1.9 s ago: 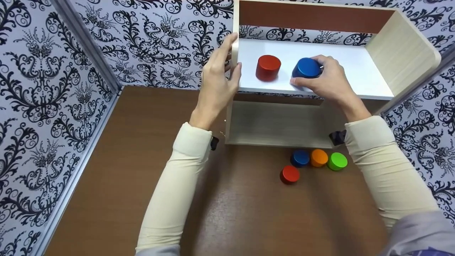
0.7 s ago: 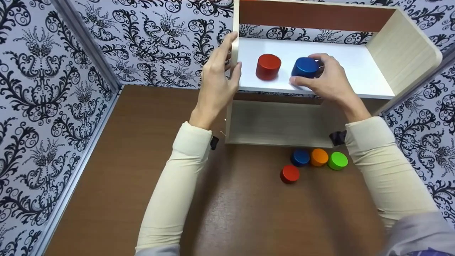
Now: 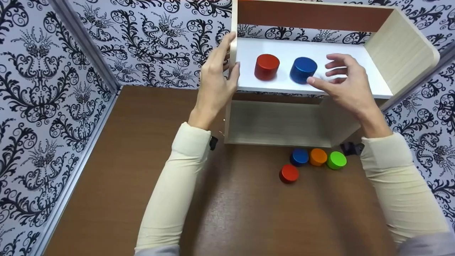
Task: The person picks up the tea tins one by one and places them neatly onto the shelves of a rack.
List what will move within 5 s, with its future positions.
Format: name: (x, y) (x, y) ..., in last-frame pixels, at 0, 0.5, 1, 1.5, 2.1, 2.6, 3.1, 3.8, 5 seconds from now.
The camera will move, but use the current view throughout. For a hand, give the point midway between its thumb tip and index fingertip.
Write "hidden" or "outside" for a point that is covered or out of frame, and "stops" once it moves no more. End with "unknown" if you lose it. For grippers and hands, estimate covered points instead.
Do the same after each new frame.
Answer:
right hand: (320, 70) (329, 80) (332, 100) (322, 120) (313, 139) (304, 152) (301, 161) (298, 169) (290, 178)

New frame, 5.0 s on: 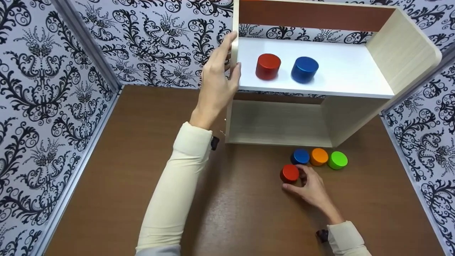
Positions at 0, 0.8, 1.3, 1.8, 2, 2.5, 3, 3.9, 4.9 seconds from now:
red tea tin: (289, 174) (288, 175) (287, 176) (288, 176) (290, 174) (294, 169) (305, 160) (327, 140) (351, 114)
right hand: (291, 178) (284, 176) (284, 178) (285, 177) (286, 175) (290, 171) (299, 163) (323, 141) (344, 114)

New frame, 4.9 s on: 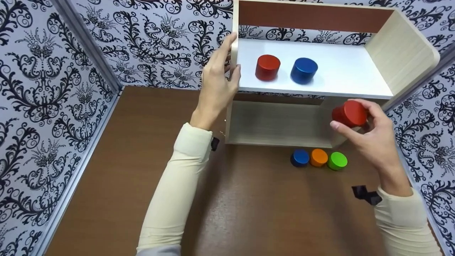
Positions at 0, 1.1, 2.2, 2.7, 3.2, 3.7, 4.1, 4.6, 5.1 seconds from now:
red tea tin: (350, 114) (361, 80) (348, 72) (345, 72) stops
right hand: (344, 115) (355, 81) (344, 70) (341, 70) (341, 71) (341, 71) (343, 71) (349, 73) (357, 77)

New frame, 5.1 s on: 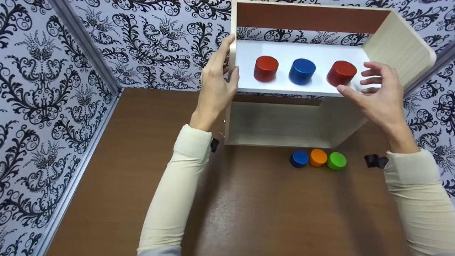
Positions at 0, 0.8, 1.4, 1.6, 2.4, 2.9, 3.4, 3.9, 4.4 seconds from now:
right hand: (354, 78) (357, 102) (349, 124) (347, 131) (344, 149) (343, 154) (342, 158) (339, 161) (337, 162)

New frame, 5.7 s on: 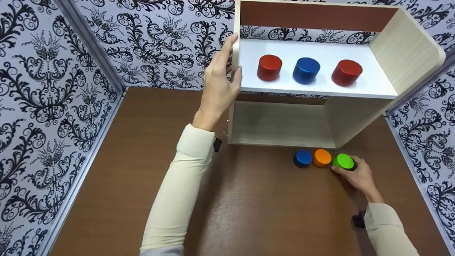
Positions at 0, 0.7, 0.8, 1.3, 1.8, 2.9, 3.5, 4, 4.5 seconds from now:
green tea tin: (343, 162) (349, 162) (348, 161) (342, 158) (331, 153) (282, 141) (266, 134) (261, 131) (258, 131)
right hand: (342, 164) (346, 163) (346, 163) (339, 159) (327, 155) (278, 144) (264, 137) (260, 134) (257, 133)

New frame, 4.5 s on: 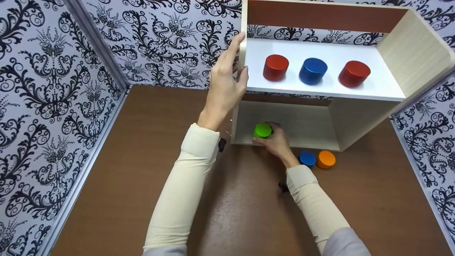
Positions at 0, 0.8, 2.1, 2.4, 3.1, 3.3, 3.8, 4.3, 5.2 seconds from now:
right hand: (260, 133) (260, 136) (257, 134) (258, 133) (266, 135) (268, 137) (281, 144) (301, 149) (329, 158)

